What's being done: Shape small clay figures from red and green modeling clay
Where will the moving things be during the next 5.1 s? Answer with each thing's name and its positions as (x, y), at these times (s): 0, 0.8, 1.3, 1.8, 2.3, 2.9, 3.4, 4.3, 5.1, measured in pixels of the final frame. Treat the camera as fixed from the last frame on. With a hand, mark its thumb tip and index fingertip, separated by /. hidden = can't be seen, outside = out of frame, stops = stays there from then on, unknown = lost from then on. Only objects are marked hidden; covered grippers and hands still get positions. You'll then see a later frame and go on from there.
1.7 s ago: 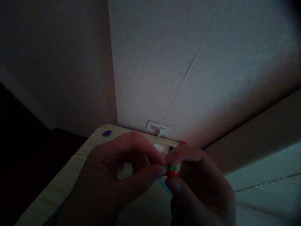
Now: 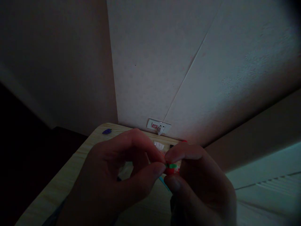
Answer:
red clay tomato with green leaves: (172, 169) (172, 169) (172, 171) (171, 172) (170, 169) (168, 168) (162, 165) (186, 155) (183, 152)
left hand: (164, 162)/(160, 168) (167, 175)/(166, 166) (171, 170)/(166, 171) (170, 171)/(167, 171) (172, 173)/(166, 168) (162, 174)/(166, 169) (163, 168)/(160, 170) (88, 125)/(85, 123) (122, 142)/(121, 142)
right hand: (161, 176)/(167, 168) (172, 179)/(170, 166) (179, 171)/(175, 167) (179, 167)/(176, 168) (177, 166)/(176, 165) (178, 165)/(177, 164) (172, 178)/(170, 158) (185, 158)/(185, 153) (181, 155)/(182, 152)

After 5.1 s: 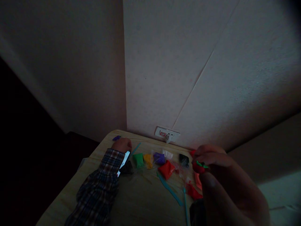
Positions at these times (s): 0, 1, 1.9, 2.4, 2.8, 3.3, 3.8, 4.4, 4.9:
red clay tomato with green leaves: (200, 166) (198, 163) (196, 161) (195, 162) (195, 164) (195, 164) (193, 164) (192, 164) (187, 160)
red clay tomato with green leaves: hidden (154, 137) (185, 158) (186, 160) (184, 161) (184, 161) (185, 161) (183, 161) (178, 157)
left hand: (131, 149)/(131, 148) (154, 137)/(152, 136) (190, 158)/(187, 156) (192, 161)/(187, 158) (190, 163)/(187, 159) (190, 162)/(185, 157) (191, 162)/(186, 159) (188, 160)/(185, 158) (183, 158)/(180, 156)
right hand: (198, 169)/(199, 167) (196, 165)/(199, 161) (193, 164)/(196, 159) (194, 165)/(195, 161) (192, 166)/(194, 162) (194, 168)/(197, 164) (192, 167)/(193, 164) (191, 167)/(193, 160) (186, 164)/(188, 162)

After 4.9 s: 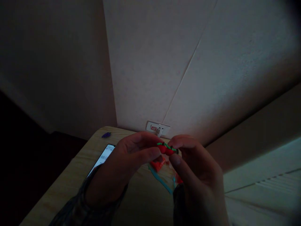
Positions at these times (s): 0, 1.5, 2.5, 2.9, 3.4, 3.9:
red clay tomato with green leaves: (170, 151) (167, 152) (93, 139) (97, 139) (101, 143) (100, 145)
red clay tomato with green leaves: (162, 148) (161, 147) (91, 138) (96, 138) (100, 143) (98, 145)
left hand: (167, 149)/(164, 147) (167, 153)/(163, 148) (93, 139)/(92, 138) (100, 138)/(99, 136) (102, 144)/(104, 142) (100, 146)/(102, 145)
right hand: (169, 155)/(171, 152) (166, 154)/(167, 149) (129, 150)/(131, 146) (149, 152)/(149, 152) (152, 154)/(152, 155) (152, 155)/(152, 156)

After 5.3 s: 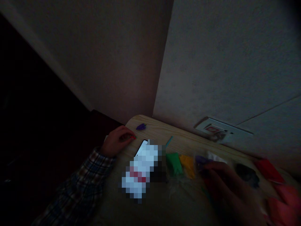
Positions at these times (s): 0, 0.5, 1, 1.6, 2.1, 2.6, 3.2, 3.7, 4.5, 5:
right hand: (211, 173)/(205, 168) (212, 173)/(206, 168) (145, 137)/(145, 134) (140, 135)/(141, 136) (140, 135)/(140, 134) stops

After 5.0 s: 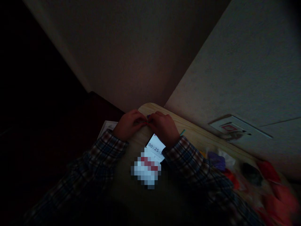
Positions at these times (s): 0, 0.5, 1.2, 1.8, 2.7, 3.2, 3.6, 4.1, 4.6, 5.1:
purple clay grape bunch: (149, 116) (149, 116) (149, 116) (149, 116) (149, 108) (159, 113) stops
teal spoon-tipped sculpting tool: hidden hidden hidden hidden hidden hidden hidden hidden outside (229, 220)
teal plastic sculpting knife: hidden hidden hidden (225, 201) (225, 201) (225, 201) (225, 201) (225, 201) (225, 201) (214, 206)
left hand: (146, 124)/(147, 122) (146, 123)/(147, 121) (146, 124)/(146, 120) (139, 118)/(138, 117) (151, 111)/(149, 108) (160, 124)/(159, 118) (170, 169)/(178, 165) (208, 200)/(223, 194) (192, 194)/(212, 187) (196, 193)/(215, 189)
right hand: (148, 124)/(149, 123) (148, 124)/(149, 123) (152, 123)/(151, 121) (229, 168)/(220, 165) (236, 195)/(222, 185) (233, 192)/(221, 185) (232, 195)/(220, 187) (265, 199)/(248, 184) (250, 203)/(240, 197) (231, 219)/(225, 217)

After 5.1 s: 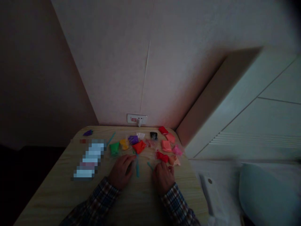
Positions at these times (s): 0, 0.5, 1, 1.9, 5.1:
bag of dark brown clay: hidden (130, 167) (129, 164) (127, 132) (117, 129)
teal spoon-tipped sculpting tool: (153, 169) (154, 165) (151, 151) (168, 121) hidden
left hand: (130, 168)/(137, 157) (135, 167)/(136, 163) (137, 162)/(137, 162) (134, 134)/(144, 127) (126, 132)/(125, 131)
right hand: (157, 169)/(155, 170) (155, 165)/(154, 165) (152, 152)/(149, 153) (174, 123)/(173, 124) unknown

